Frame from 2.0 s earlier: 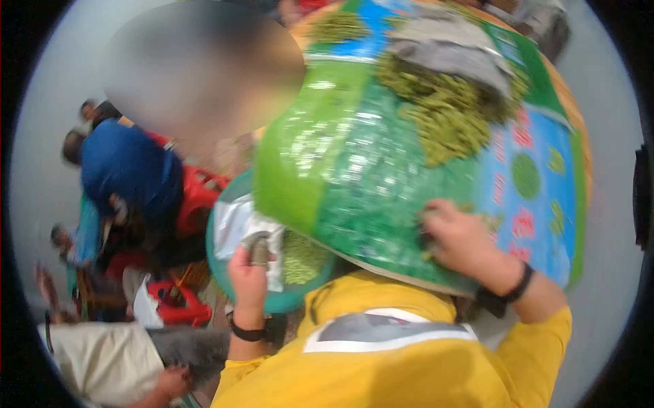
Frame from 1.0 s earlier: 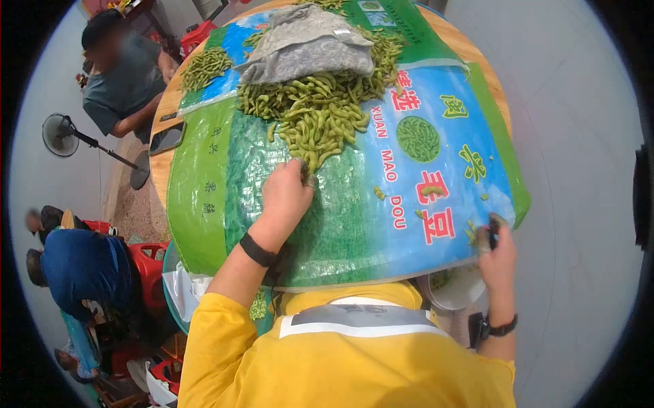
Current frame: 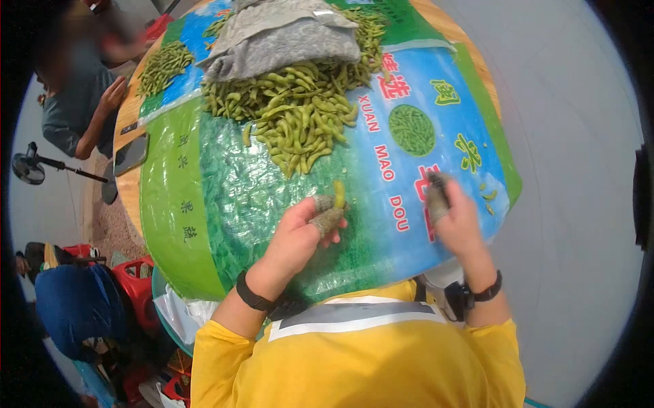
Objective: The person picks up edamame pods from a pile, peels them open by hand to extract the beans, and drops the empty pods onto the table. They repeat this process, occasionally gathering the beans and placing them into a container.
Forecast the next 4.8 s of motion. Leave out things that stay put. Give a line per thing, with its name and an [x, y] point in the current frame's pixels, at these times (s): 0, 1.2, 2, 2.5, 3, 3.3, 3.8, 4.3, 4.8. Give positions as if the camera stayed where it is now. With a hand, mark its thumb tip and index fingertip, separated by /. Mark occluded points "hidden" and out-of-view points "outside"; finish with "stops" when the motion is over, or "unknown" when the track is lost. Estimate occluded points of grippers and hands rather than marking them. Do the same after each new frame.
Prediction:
small black knife: [436, 184] [347, 201] [363, 187] [355, 200] [352, 201] [355, 195] [358, 186] [365, 179] [360, 187]
green edamame pod: [338, 195] [330, 201] [338, 211] [339, 240] [340, 228] [338, 227] [341, 218] [344, 212] [348, 220]
left hand: [336, 212]/[344, 208] [323, 214]/[328, 210] [327, 212]/[339, 220] [339, 222]/[345, 235] [347, 230]/[348, 232] [332, 219]/[341, 218] [340, 219]/[340, 218] [332, 211]/[341, 218] [343, 223]/[348, 227]
right hand: [434, 193]/[435, 175] [348, 203]/[327, 194] [349, 198]/[342, 195] [345, 221]/[344, 217] [341, 214]/[348, 209] [341, 204]/[342, 197] [342, 200]/[340, 205] [347, 191]/[343, 189] [345, 202]/[344, 208]

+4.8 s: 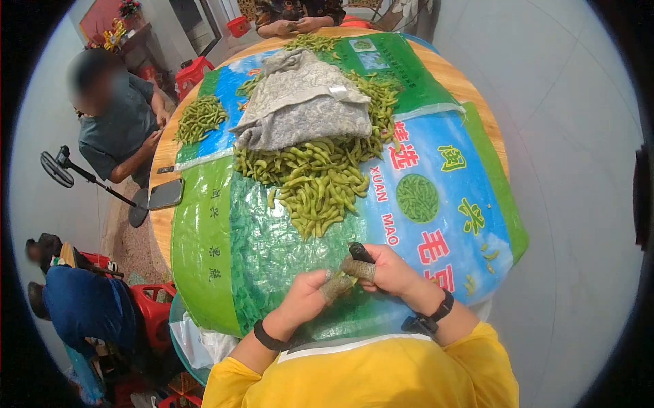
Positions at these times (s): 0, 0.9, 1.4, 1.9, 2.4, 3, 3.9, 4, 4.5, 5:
small black knife: [361, 253] [361, 250] [358, 270] [356, 267] [367, 205] [352, 251] [347, 264] [347, 266] [341, 264] [337, 270]
green edamame pod: [349, 279] [356, 283] [354, 271] [359, 278] [356, 302] stops
green edamame pod: hidden hidden hidden hidden hidden [322, 251] [328, 257] [331, 257] [328, 259] [325, 266]
left hand: [345, 282]/[349, 285] [343, 275]/[349, 277] [335, 274]/[334, 277] [343, 282]/[341, 285] [310, 260]/[324, 272] [329, 267]/[339, 265] [324, 271]/[330, 271] [327, 273]/[331, 272] [326, 275]/[322, 270] [316, 271]/[325, 275]
right hand: [346, 265]/[346, 270] [341, 271]/[344, 266] [345, 284]/[352, 273] [345, 282]/[345, 282] [349, 225]/[362, 214] [338, 259]/[335, 257] [346, 276]/[339, 264] [345, 277]/[336, 265] [339, 273]/[327, 258] [341, 272]/[326, 264]

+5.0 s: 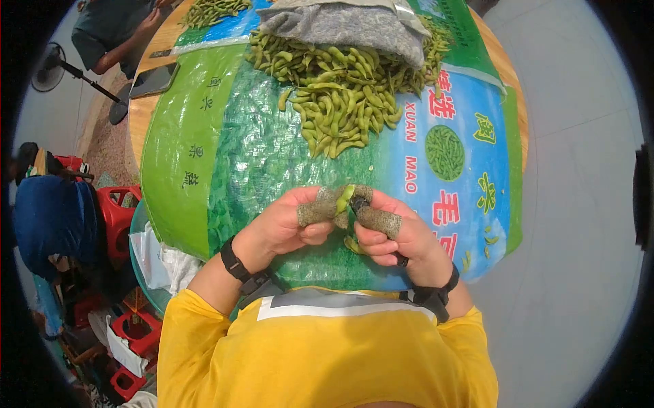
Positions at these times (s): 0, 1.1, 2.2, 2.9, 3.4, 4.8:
small black knife: [361, 206] [377, 200] [385, 209] [384, 199] [399, 191] [379, 202]
green edamame pod: [345, 198] [349, 215] [362, 201] [386, 198] [379, 260] [379, 260]
left hand: [333, 201]/[341, 208] [350, 227]/[348, 232] [356, 203]/[358, 215] [345, 229]/[348, 226] [323, 182]/[341, 192] [353, 207]/[359, 207]
right hand: [367, 210]/[346, 196] [356, 209]/[355, 207] [365, 213]/[371, 205] [365, 206]/[367, 206] [380, 199]/[392, 196] [374, 215]/[363, 191]

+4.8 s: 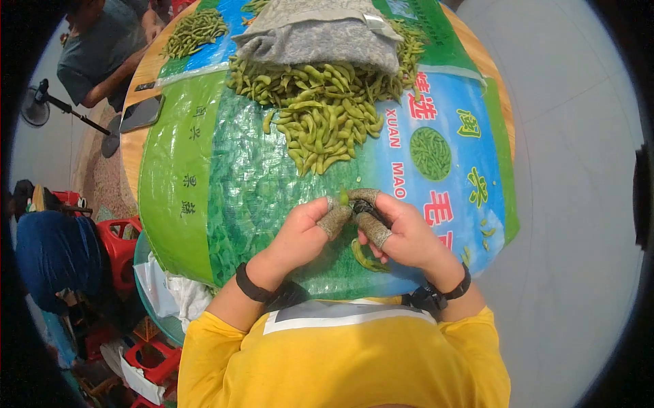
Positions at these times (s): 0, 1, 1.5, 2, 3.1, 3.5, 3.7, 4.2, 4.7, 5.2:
small black knife: [368, 211] [378, 205] [372, 206] [371, 200] [373, 202] [384, 215] [384, 172] [372, 202] [372, 204] [361, 205]
green edamame pod: [344, 198] [346, 208] [341, 223] [344, 216] [346, 196] [364, 227] [337, 252] stops
left hand: [344, 219]/[349, 218] [338, 212]/[351, 229] [359, 236]/[360, 232] [347, 222]/[357, 229] [340, 212]/[340, 217] [332, 209]/[344, 225] [320, 196]/[339, 205] [340, 205]/[346, 209] [344, 211]/[349, 209] [340, 218]/[338, 210]
right hand: [364, 224]/[352, 202] [368, 211]/[360, 213] [355, 221]/[355, 221] [358, 219]/[359, 220] [356, 212]/[357, 208] [374, 230]/[374, 229] [367, 187]/[381, 181] [354, 211]/[362, 210] [363, 217]/[357, 200] [357, 215]/[342, 194]

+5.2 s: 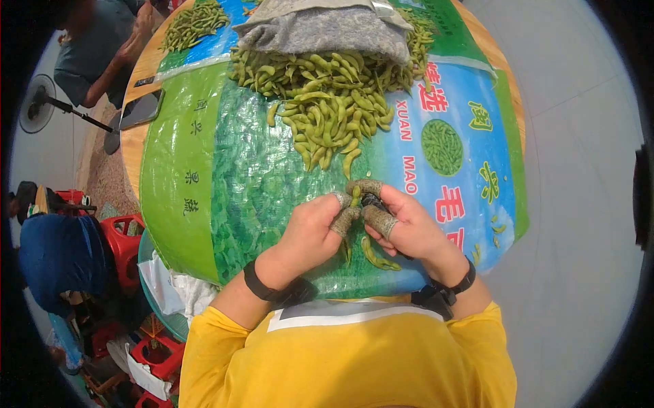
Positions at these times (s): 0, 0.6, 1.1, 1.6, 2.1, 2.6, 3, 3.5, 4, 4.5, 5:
small black knife: [373, 203] [380, 212] [373, 204] [378, 216] [373, 196] [392, 198] [366, 153] [374, 172] [366, 197] [365, 195] [370, 204]
green edamame pod: [356, 196] [363, 208] [352, 199] [358, 212] [347, 199] [377, 241] stops
green edamame pod: [349, 162] [349, 162] [349, 162] [349, 162] [349, 162] [349, 162] [349, 171] [347, 211] [344, 186] [348, 194] [352, 196]
left hand: [350, 216]/[348, 207] [360, 222]/[354, 215] [347, 206]/[347, 208] [365, 219]/[353, 214] [342, 198]/[351, 201] [328, 195]/[346, 188] [328, 189]/[340, 184] [333, 196]/[345, 211] [346, 204]/[349, 196] [347, 213]/[347, 205] [346, 198]/[353, 206]
right hand: [368, 213]/[352, 191] [376, 222]/[361, 203] [369, 217]/[354, 194] [376, 228]/[363, 202] [355, 212]/[363, 188] [383, 213]/[396, 204] [350, 166]/[365, 157] [351, 188]/[351, 175] [364, 210]/[356, 183] [364, 206]/[347, 187] [360, 212]/[346, 188]

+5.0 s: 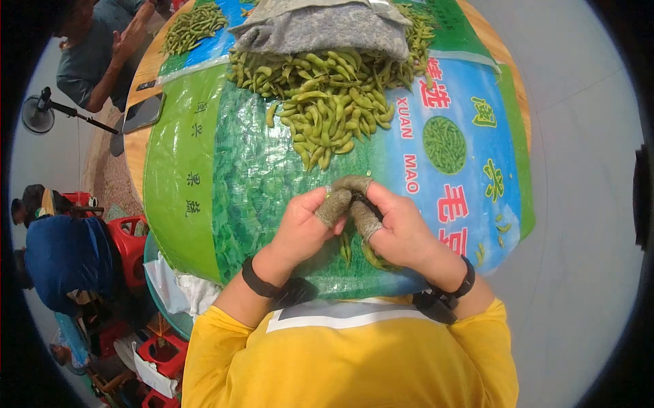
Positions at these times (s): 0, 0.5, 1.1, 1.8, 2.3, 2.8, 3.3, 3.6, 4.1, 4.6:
small black knife: [368, 205] [370, 192] [394, 184] [371, 191] [418, 192] [373, 196] [366, 185] [368, 174] [371, 185] [382, 169]
green edamame pod: [349, 196] [353, 192] [359, 200] [351, 212] [332, 187] [344, 206] [343, 197] [346, 200] [337, 191] [349, 185]
left hand: [343, 198]/[351, 206] [345, 206]/[352, 211] [343, 210]/[361, 200] [344, 208]/[346, 218] [313, 181]/[337, 210] [334, 191]/[352, 212] [333, 192]/[339, 200] [344, 207]/[345, 206] [332, 193]/[339, 196] [339, 205]/[343, 201]
right hand: [357, 213]/[343, 189] [364, 199]/[354, 184] [369, 196]/[373, 194] [353, 204]/[350, 205] [404, 193]/[405, 190] [354, 207]/[356, 193] [346, 201]/[353, 193] [351, 182]/[355, 196] [350, 192]/[352, 183] [354, 176]/[359, 180]

